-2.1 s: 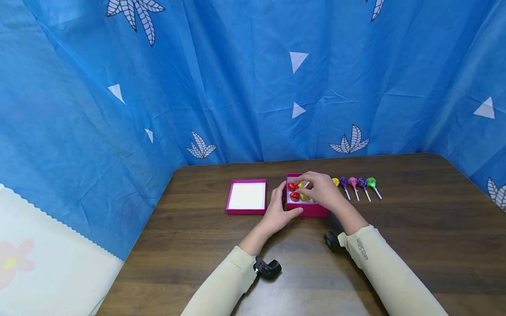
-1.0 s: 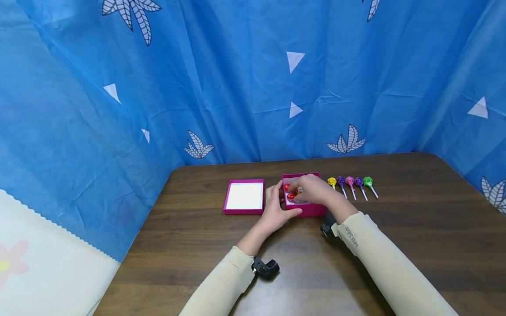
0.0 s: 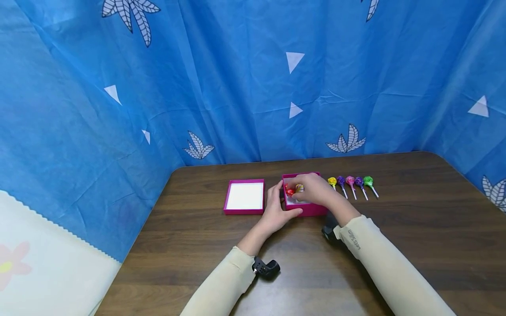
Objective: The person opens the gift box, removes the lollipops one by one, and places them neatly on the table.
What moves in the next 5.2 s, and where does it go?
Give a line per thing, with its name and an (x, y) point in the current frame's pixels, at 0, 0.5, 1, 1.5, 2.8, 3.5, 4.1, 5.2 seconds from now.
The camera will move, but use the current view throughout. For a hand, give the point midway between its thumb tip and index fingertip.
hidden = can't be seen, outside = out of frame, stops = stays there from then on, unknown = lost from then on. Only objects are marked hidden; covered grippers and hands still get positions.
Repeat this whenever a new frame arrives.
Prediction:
red lollipop: (291, 192) (291, 185) (292, 181) (294, 175) (340, 162) (370, 184) (379, 198) (380, 204)
right hand: (290, 195) (290, 187) (291, 181) (294, 176) (340, 160) (373, 184) (381, 196) (381, 203)

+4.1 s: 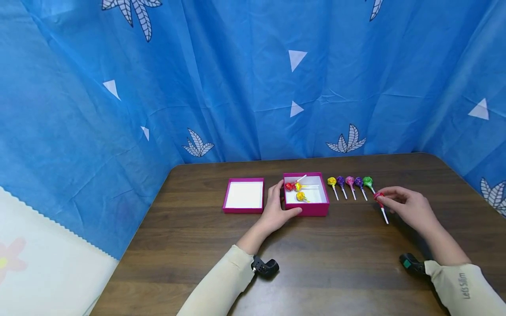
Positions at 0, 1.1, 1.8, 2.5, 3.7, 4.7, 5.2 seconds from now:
right hand: (381, 196) (381, 204) (384, 200) (389, 186) (326, 174) (302, 191) (300, 195)

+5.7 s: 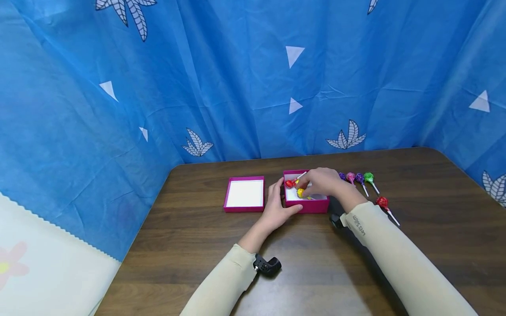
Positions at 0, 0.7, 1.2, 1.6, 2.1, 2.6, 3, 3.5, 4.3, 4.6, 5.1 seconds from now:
yellow lollipop: (301, 192) (300, 191) (299, 181) (309, 172) (327, 173) (349, 176) (363, 184) (369, 186) (370, 198) (369, 200) (367, 201)
right hand: (300, 194) (299, 191) (300, 181) (311, 172) (329, 173) (352, 175) (366, 182) (372, 186) (372, 196) stops

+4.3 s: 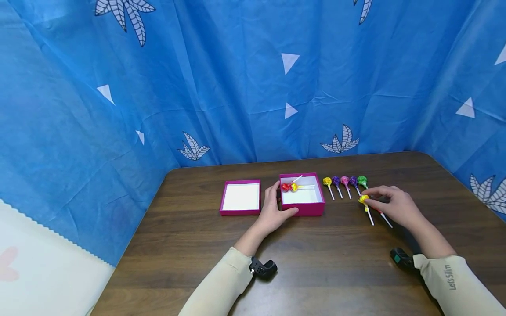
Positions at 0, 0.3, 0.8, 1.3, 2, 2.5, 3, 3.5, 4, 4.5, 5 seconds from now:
right hand: (365, 199) (364, 201) (364, 202) (365, 200) (366, 192) (346, 182) (318, 178) (297, 183) (289, 184) stops

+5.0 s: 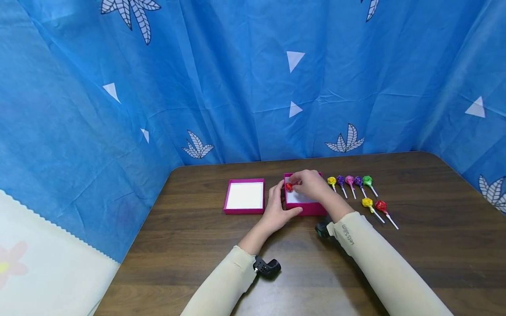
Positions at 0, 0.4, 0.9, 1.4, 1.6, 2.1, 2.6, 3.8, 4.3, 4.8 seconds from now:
red lollipop: (289, 187) (288, 189) (290, 189) (289, 189) (290, 188) (292, 183) (298, 179) (329, 177) (344, 182) (353, 190)
right hand: (291, 186) (289, 189) (288, 192) (288, 191) (287, 190) (289, 184) (294, 181) (327, 179) (344, 185) (353, 192)

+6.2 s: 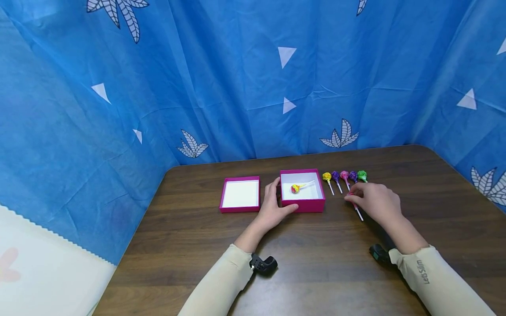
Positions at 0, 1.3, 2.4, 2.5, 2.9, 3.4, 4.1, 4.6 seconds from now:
right hand: (350, 198) (348, 192) (305, 175) (301, 177) (295, 180) (293, 187) (290, 191) (290, 187)

